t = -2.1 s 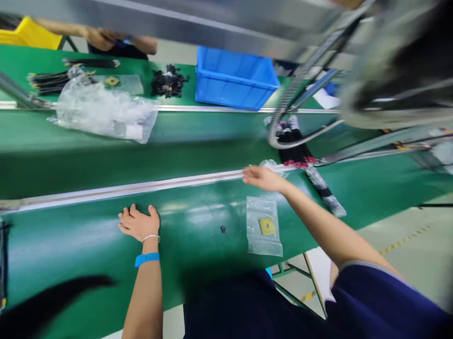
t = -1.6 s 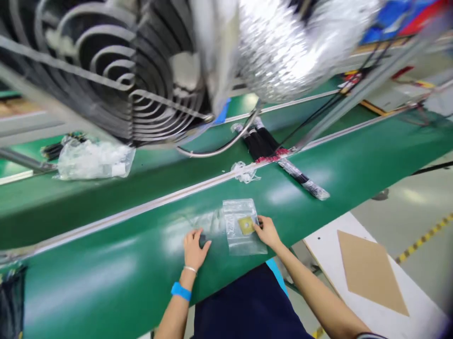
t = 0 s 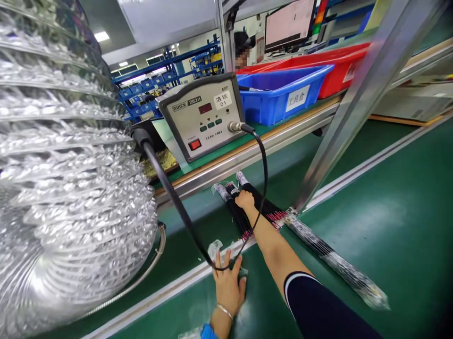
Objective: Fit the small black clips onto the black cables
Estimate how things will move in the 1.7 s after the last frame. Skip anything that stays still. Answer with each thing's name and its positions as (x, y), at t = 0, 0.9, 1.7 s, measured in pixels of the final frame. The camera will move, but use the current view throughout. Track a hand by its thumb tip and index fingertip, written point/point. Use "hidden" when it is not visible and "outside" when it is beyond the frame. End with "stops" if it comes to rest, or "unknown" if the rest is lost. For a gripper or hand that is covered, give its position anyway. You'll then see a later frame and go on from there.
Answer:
bundle of black cables with red tips: (249, 205) (308, 294) outside
strip of clear plastic wrap: (231, 189) (375, 310) outside
left hand: (239, 280)/(239, 259) outside/(265, 317) outside
right hand: (233, 197)/(237, 193) (329, 281)/(317, 273) outside

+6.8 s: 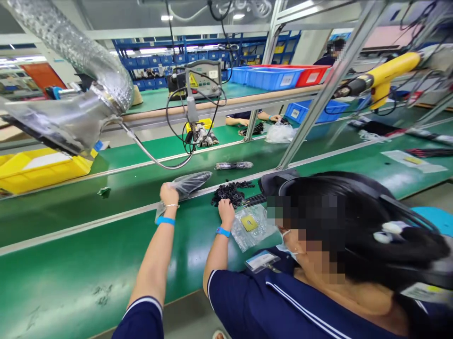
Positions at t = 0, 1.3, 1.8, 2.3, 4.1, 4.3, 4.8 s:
clear bag of black clips: (187, 186) hidden (438, 149) (386, 165) (371, 157) stops

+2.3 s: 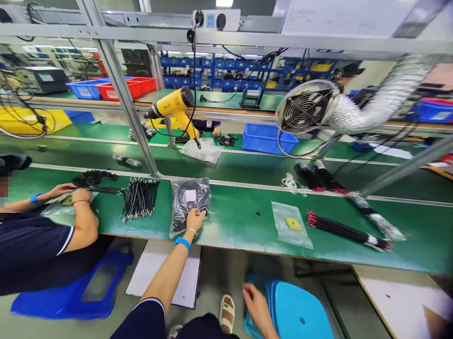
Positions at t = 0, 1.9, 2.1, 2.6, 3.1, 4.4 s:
clear bag of black clips: (190, 204) (204, 196) stops
pile of small black clips: hidden hidden hidden hidden (228, 209) (237, 207)
left hand: (201, 211)/(198, 208) (217, 203)/(219, 203) (220, 203)/(220, 204) (217, 208)/(217, 207) (216, 206)/(217, 202) (212, 204)/(217, 202)
right hand: (238, 275)/(239, 269) (217, 198)/(214, 194) (214, 195)/(212, 190) (215, 198)/(211, 194) (219, 204)/(215, 203) (222, 205)/(218, 203)

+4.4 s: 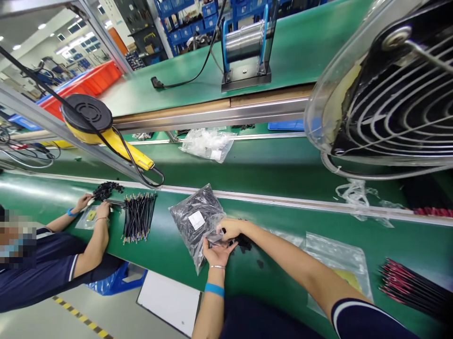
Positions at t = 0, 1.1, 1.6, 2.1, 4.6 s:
clear bag of black clips: (198, 223) (205, 227) (204, 224) (205, 227) (177, 213)
pile of small black clips: (242, 242) (261, 244) (257, 240) stops
left hand: (206, 236)/(216, 229) (243, 245)/(242, 240) (218, 233)/(220, 232) unknown
right hand: (219, 239)/(216, 233) (248, 234)/(246, 225) (220, 214)/(221, 210) (226, 224)/(226, 220) (179, 229)/(181, 222)

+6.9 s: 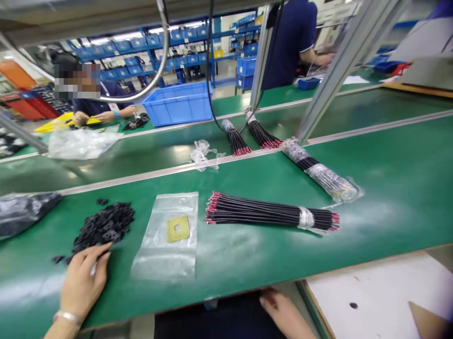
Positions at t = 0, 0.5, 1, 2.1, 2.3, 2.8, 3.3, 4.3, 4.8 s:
bundle of black cables with red tips: (269, 213) (269, 214) (254, 213) (254, 213) (254, 213) (254, 213) (254, 213) (254, 213) (265, 218)
small black clip: (111, 248) (169, 227) (177, 228) (182, 226) (184, 225) (193, 234) (206, 246) (208, 252) (209, 259)
single black cable with red tip: hidden hidden hidden (241, 228) (243, 227) (245, 226) (253, 231) (253, 235) (237, 240)
strip of clear plastic wrap: (306, 218) (296, 221) (288, 229) (288, 229) (288, 229) (288, 229) (288, 229) (288, 229) (293, 228)
left hand: (110, 257)/(110, 250) (171, 223)/(175, 219) (180, 231)/(180, 224) (182, 227)/(178, 218) (184, 221)/(179, 220) (197, 242)/(189, 226) (213, 255)/(212, 239) (203, 256)/(207, 244) (203, 265)/(211, 257)
right hand: (267, 323)/(265, 310) (221, 214)/(225, 192) (216, 217)/(219, 222) (211, 231)/(202, 228) (209, 230)/(202, 229) (208, 235)/(201, 234) (216, 243)/(215, 252) (211, 251)/(216, 257) (223, 209)/(220, 198)

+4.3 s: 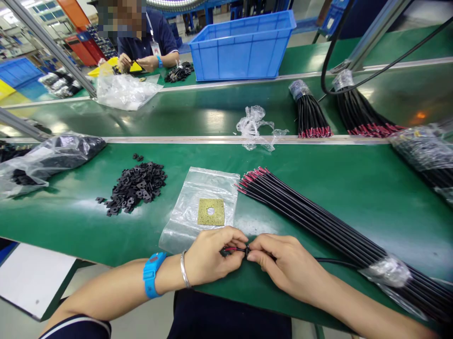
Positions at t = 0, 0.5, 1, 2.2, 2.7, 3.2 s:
bundle of black cables with red tips: (336, 231) (347, 241) (348, 248) (335, 229) (334, 232) (328, 225)
small black clip: (246, 250) (247, 261) (251, 266) hidden hidden hidden
single black cable with red tip: (326, 261) (294, 256) (290, 266) hidden hidden hidden
strip of clear plastic wrap: (387, 271) (389, 268) (404, 279) (383, 253) (375, 253) (387, 253)
left hand: (239, 253)/(247, 242) (239, 266)/(249, 258) (236, 254)/(248, 256) (341, 250)/(361, 214) (351, 257)/(360, 223) (343, 244)/(351, 213)
right hand: (250, 251)/(254, 260) (271, 203)/(271, 187) (271, 217)/(269, 208) (435, 272)/(411, 247) (440, 301)/(426, 291) outside

